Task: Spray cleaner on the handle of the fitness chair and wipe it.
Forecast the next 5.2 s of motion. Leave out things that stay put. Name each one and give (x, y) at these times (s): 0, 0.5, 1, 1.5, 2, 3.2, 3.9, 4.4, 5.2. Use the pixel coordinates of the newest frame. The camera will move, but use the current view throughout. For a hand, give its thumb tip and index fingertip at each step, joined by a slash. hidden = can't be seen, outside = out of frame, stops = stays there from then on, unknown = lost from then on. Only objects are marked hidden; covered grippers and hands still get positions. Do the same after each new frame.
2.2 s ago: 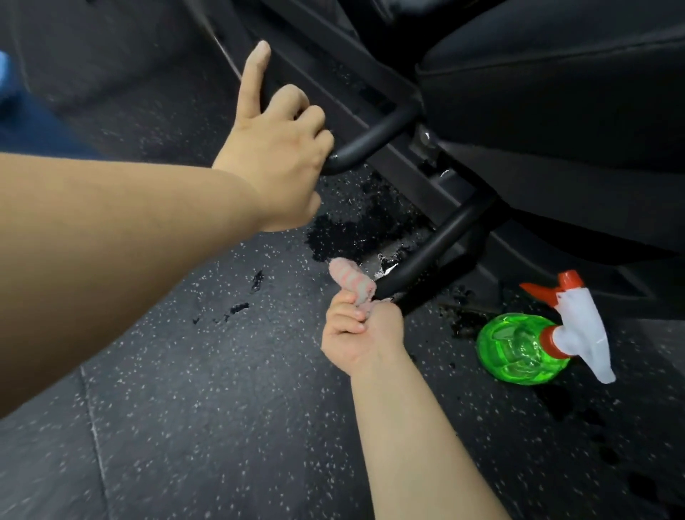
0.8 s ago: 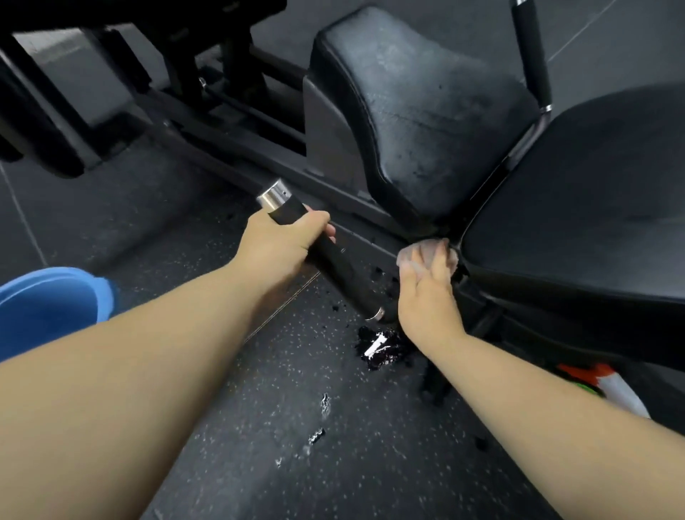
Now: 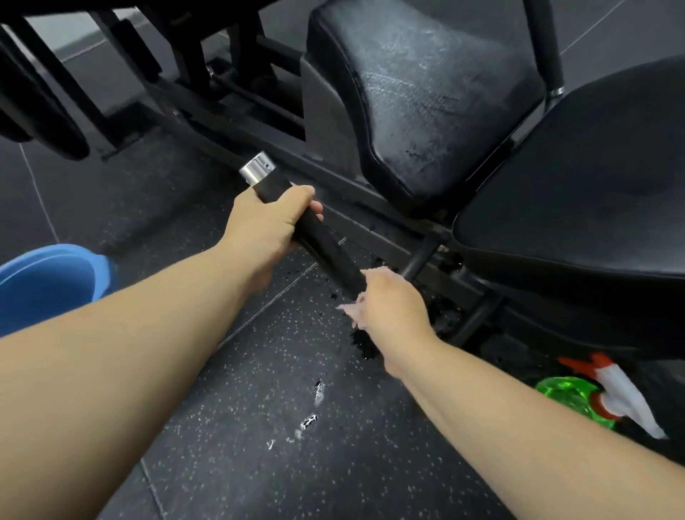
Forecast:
pink striped cleaning cloth: (356, 306) (277, 175) (297, 168) (350, 261) (275, 197) (278, 167) (301, 210) (293, 228) (330, 258)
left hand: (311, 187)/(307, 191) (231, 156)/(249, 150) (215, 173)/(254, 144) (210, 189)/(248, 145) (277, 211)/(274, 158) (217, 153)/(263, 164) (301, 197)/(257, 178) (267, 220)/(229, 177) (311, 253)/(320, 235)
right hand: (372, 281)/(353, 282) (293, 205)/(264, 155) (316, 198)/(283, 153) (355, 286)/(357, 299) (308, 235)/(300, 179) (334, 237)/(323, 233) (387, 251)/(383, 271) (393, 253)/(389, 275) (395, 252)/(383, 265)

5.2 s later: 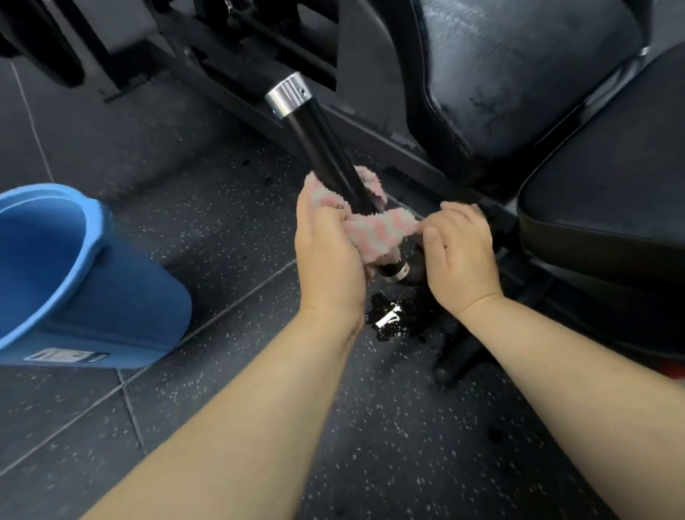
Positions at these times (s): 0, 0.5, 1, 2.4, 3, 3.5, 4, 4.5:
pink striped cleaning cloth: (366, 223) (394, 272) (403, 289) (572, 374) (660, 442) hidden hidden hidden
green spray bottle: (672, 370) (672, 370) (672, 370) outside hidden hidden hidden hidden
left hand: (344, 215)/(358, 193) (428, 267)/(419, 258) (408, 303)/(409, 288) (594, 392)/(603, 380) outside unknown
right hand: (436, 225)/(417, 240) (446, 232)/(435, 224) (459, 255)/(452, 218) (641, 450)/(668, 404) outside unknown

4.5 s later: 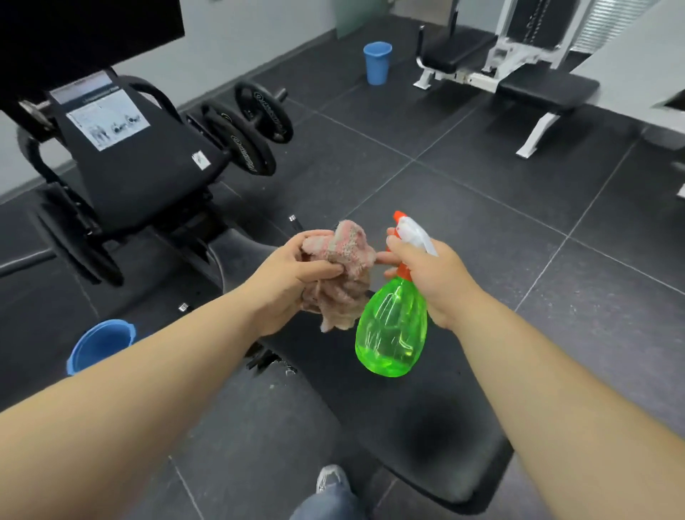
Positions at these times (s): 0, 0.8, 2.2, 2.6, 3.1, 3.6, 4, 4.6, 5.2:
pink striped cleaning cloth: (340, 273) (635, 209) (345, 199) (313, 266) (310, 268) (312, 270) (329, 266) (335, 296) (336, 282)
green spray bottle: (394, 313) outside (374, 192) (344, 251) (340, 264) (346, 254) (336, 245) (352, 269) (356, 259)
left hand: (344, 275)/(343, 240) (643, 176)/(644, 170) (336, 195)/(334, 196) (299, 262)/(298, 259) (296, 263)/(299, 261) (298, 258)/(300, 262) (319, 256)/(316, 255) (326, 295)/(324, 303) (332, 280)/(330, 282)
right hand: (383, 242)/(382, 228) (653, 185)/(626, 160) (354, 189)/(347, 189) (328, 256)/(327, 255) (321, 266)/(323, 262) (325, 254)/(328, 251) (316, 238)/(311, 238) (335, 280)/(337, 278) (340, 268)/(341, 266)

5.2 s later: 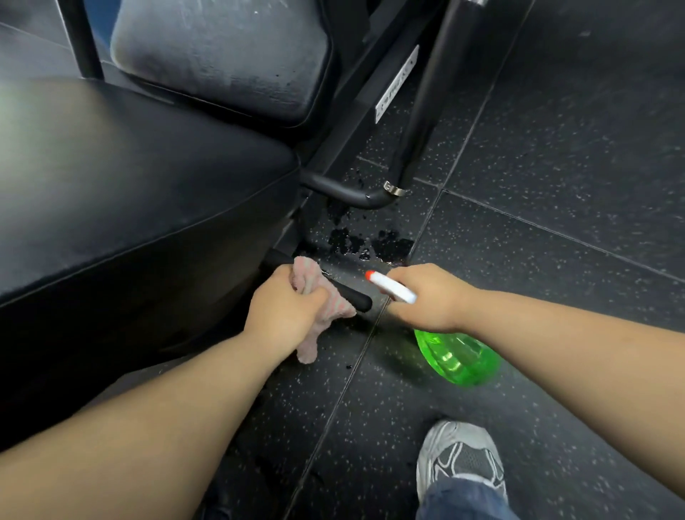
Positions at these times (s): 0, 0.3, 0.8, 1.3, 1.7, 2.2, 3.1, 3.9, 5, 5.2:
pink striped cleaning cloth: (319, 303) (374, 292) (404, 268) (382, 286) (349, 287) (278, 255) (329, 273) (273, 251) (338, 291) (334, 296)
green spray bottle: (445, 345) (454, 269) (469, 258) stops
left hand: (321, 288)/(314, 283) (372, 274)/(385, 271) (405, 251)/(409, 253) (365, 252)/(348, 235) (345, 275)/(345, 265) (291, 260)/(284, 262) (305, 267)/(319, 274) (283, 245)/(281, 261) (364, 283)/(367, 283) (350, 284)/(350, 304)
right hand: (389, 300)/(397, 299) (448, 238)/(470, 227) (488, 287)/(513, 236) (400, 283)/(406, 282) (367, 309)/(357, 304) (376, 314)/(366, 305) (376, 297)/(356, 305) (386, 318)/(385, 323) (384, 263)/(383, 266) (366, 288)/(361, 290)

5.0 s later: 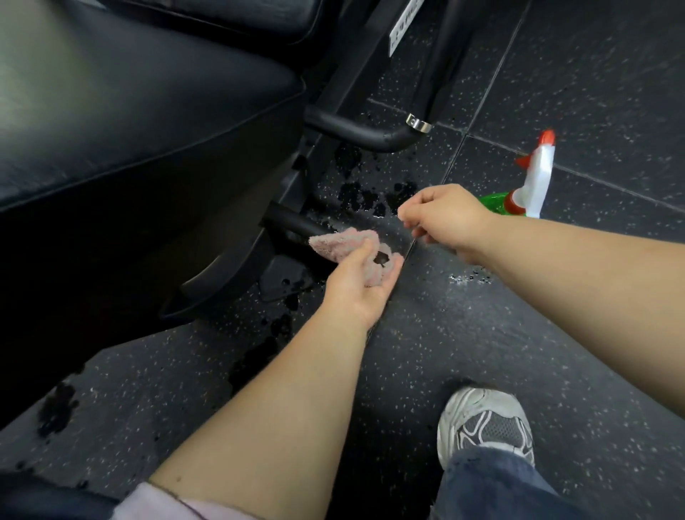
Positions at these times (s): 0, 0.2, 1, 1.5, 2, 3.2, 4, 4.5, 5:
pink striped cleaning cloth: (351, 250) (346, 255) (420, 289) (374, 278) (463, 122) (462, 29) outside outside (464, 33)
left hand: (380, 240)/(383, 241) (365, 241)/(364, 264) (411, 293)/(419, 297) (350, 254)/(370, 259) (373, 184)/(365, 170) (355, 131)/(350, 141) (357, 126)/(351, 139) (357, 130)/(358, 141) (357, 130)/(352, 142)
right hand: (403, 217)/(403, 220) (382, 246)/(377, 248) (422, 239)/(409, 248) (394, 231)/(393, 243) (479, 137)/(438, 128) (472, 35)/(461, 20) outside outside outside

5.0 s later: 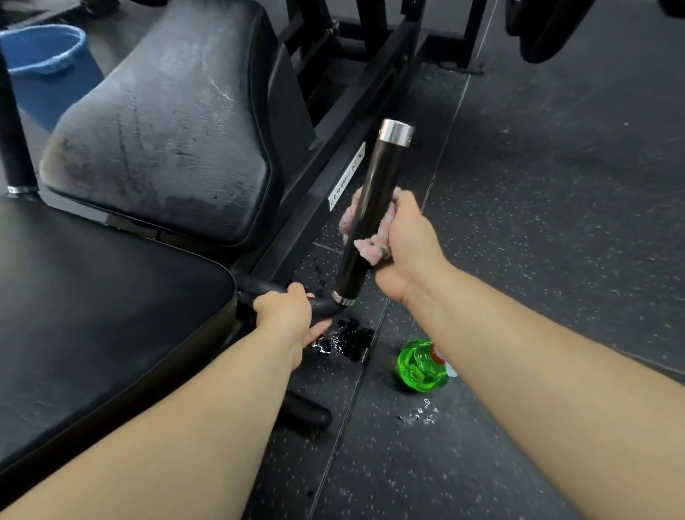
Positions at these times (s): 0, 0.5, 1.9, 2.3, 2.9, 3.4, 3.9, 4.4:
pink striped cleaning cloth: (370, 236) (360, 316) (357, 260) (316, 286) (261, 284) (270, 286) (349, 320) (281, 291)
left hand: (296, 290)/(293, 295) (290, 286)/(277, 299) (340, 231)/(353, 267) (314, 294)/(307, 297) (240, 288)/(264, 290) (267, 260)/(275, 268) (340, 276)/(362, 272) (275, 262)/(285, 280)
right hand: (381, 190)/(361, 203) (364, 295)/(346, 300) (395, 170)/(391, 149) (339, 250)/(347, 249) (342, 251)/(358, 239) (336, 256)/(347, 251) (332, 257)/(346, 244) (334, 260)/(347, 238)

